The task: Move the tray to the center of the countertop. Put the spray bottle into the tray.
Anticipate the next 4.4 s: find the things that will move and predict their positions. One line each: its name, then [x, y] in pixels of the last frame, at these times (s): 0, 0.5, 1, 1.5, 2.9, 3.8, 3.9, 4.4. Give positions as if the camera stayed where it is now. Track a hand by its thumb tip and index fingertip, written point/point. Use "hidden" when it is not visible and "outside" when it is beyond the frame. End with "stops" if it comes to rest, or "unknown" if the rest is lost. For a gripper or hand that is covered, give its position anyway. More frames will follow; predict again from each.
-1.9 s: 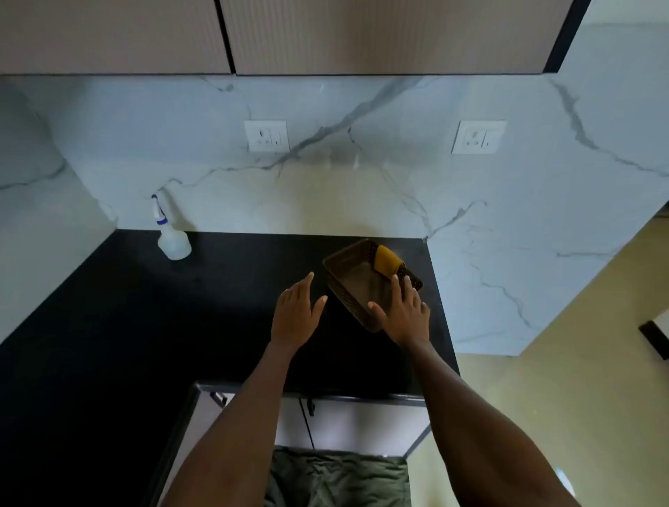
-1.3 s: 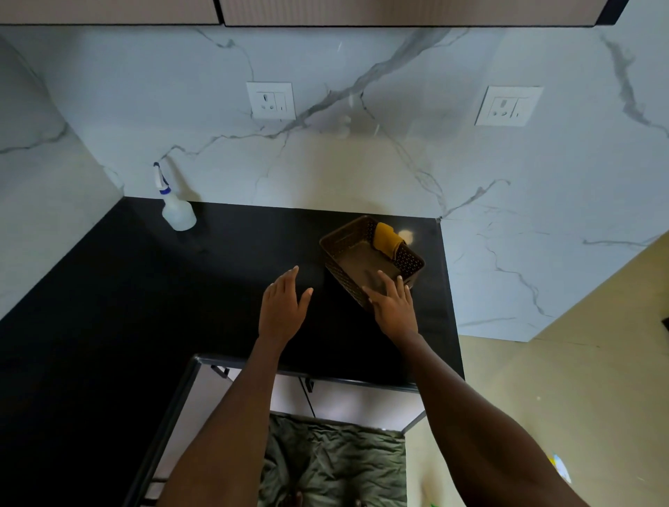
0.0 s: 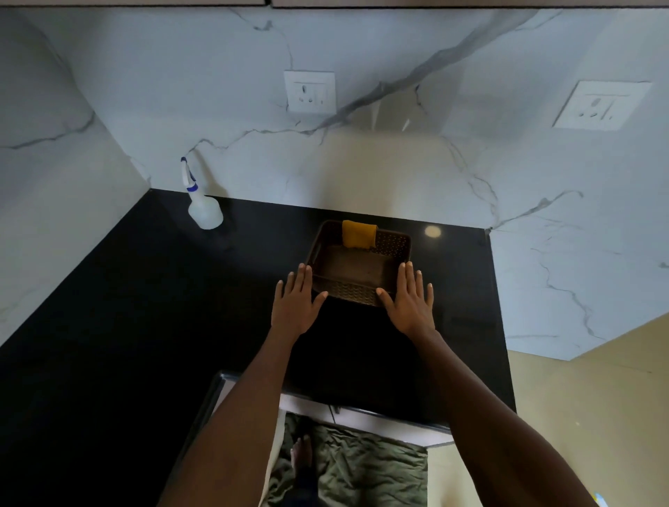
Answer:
spray bottle with blue collar: [203, 204] [203, 204] [204, 202] [225, 196] [338, 246] stops
left hand: [323, 289]/[306, 265] [218, 219]/[207, 217] [189, 177]/[181, 182] [205, 170]/[208, 171] [338, 221]/[329, 222] [341, 246]/[329, 230] [343, 243]/[330, 229] [339, 257]/[319, 238]
right hand: [380, 290]/[403, 264] [269, 253]/[279, 225] [253, 231]/[259, 211] [271, 207]/[274, 194] [364, 267]/[390, 246] [367, 285]/[392, 257] [369, 285]/[391, 259] [375, 285]/[396, 257]

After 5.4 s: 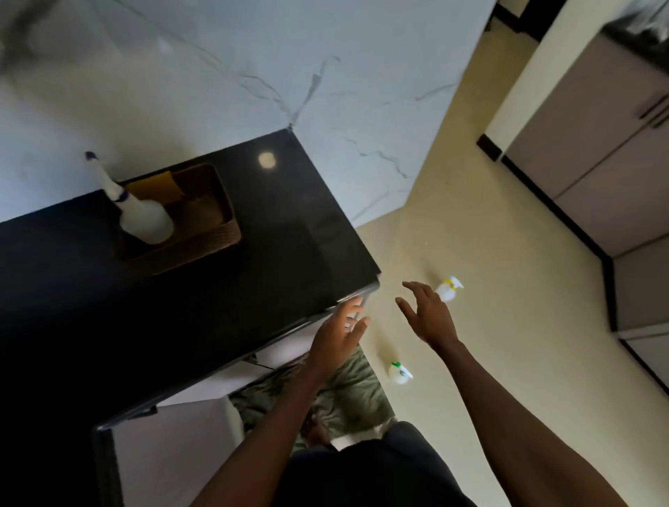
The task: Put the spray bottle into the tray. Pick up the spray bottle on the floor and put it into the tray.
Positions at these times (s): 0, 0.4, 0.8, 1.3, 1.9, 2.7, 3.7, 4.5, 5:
spray bottle with green collar: [399, 372] [399, 372] [399, 372] [402, 369] [418, 339] [383, 257] [171, 178] [187, 193] [190, 192]
left hand: [369, 322]/[363, 300] [410, 334]/[398, 318] [424, 373]/[408, 363] [409, 366]/[399, 371] [420, 342]/[416, 343] [362, 262]/[356, 256] [140, 236]/[114, 228] [139, 238]/[104, 225] [147, 235]/[115, 232]
right hand: [403, 304]/[408, 288] [454, 317]/[453, 311] [451, 344]/[448, 343] [437, 363]/[432, 362] [443, 355]/[440, 334] [394, 289]/[391, 241] [171, 208]/[176, 162] [187, 213]/[188, 174] [197, 209]/[195, 169]

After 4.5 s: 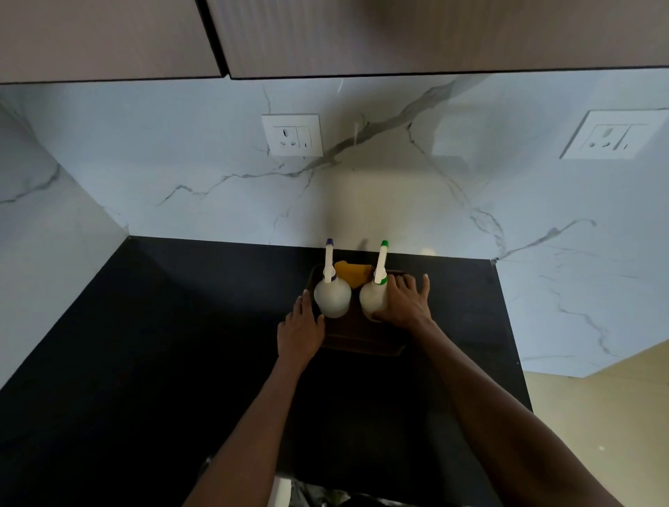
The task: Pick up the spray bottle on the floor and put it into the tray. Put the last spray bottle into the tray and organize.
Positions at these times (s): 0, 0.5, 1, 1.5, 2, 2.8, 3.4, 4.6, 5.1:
spray bottle with yellow collar: outside outside outside outside outside outside outside [466, 436] [364, 326]
left hand: [323, 316]/[305, 291] [332, 321]/[311, 303] [380, 377]/[365, 350] outside/[522, 467] outside outside outside [508, 490]/[441, 431] [388, 355]/[340, 316]
right hand: [370, 315]/[386, 278] [381, 317]/[396, 279] [413, 370]/[429, 335] outside/[599, 497] outside outside outside [528, 466]/[513, 434] [369, 316]/[367, 296]

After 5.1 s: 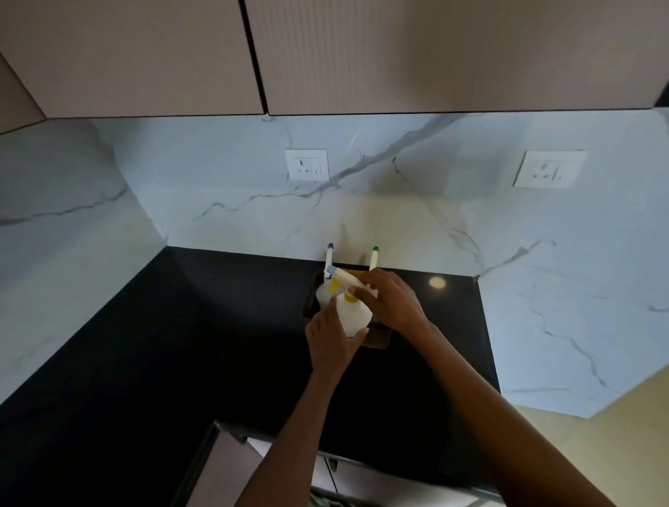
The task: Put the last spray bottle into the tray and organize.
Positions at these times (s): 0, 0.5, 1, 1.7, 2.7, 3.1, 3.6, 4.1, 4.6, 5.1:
brown woven plastic tray with yellow cloth: [350, 310] [350, 310] [350, 310] [350, 310] [313, 292] [263, 282] [223, 269] [191, 258] [177, 253] [171, 252]
spray bottle with blue collar: [327, 284] [327, 284] [327, 284] [327, 284] [296, 276] [244, 266] [205, 257] [170, 246] [158, 237] [153, 235]
spray bottle with green collar: [373, 267] [373, 267] [373, 267] [373, 267] [328, 276] [274, 264] [231, 250] [196, 240] [184, 237] [178, 235]
spray bottle with yellow collar: [352, 307] [355, 297] [350, 301] [348, 307] [304, 292] [252, 281] [213, 267] [178, 256] [164, 251] [157, 249]
left hand: [369, 327]/[333, 296] [371, 312]/[337, 290] [366, 319]/[334, 300] [350, 316]/[332, 302] [279, 303]/[262, 287] [226, 290]/[210, 278] [183, 275]/[170, 266] [148, 263]/[137, 256] [131, 255]/[123, 247] [136, 257]/[120, 250]
right hand: [352, 286]/[353, 275] [352, 279]/[349, 271] [372, 307]/[375, 292] [366, 329]/[377, 305] [316, 311]/[350, 293] [263, 295]/[293, 278] [219, 277]/[251, 263] [185, 264]/[216, 252] [173, 261]/[200, 247] [165, 259]/[193, 246]

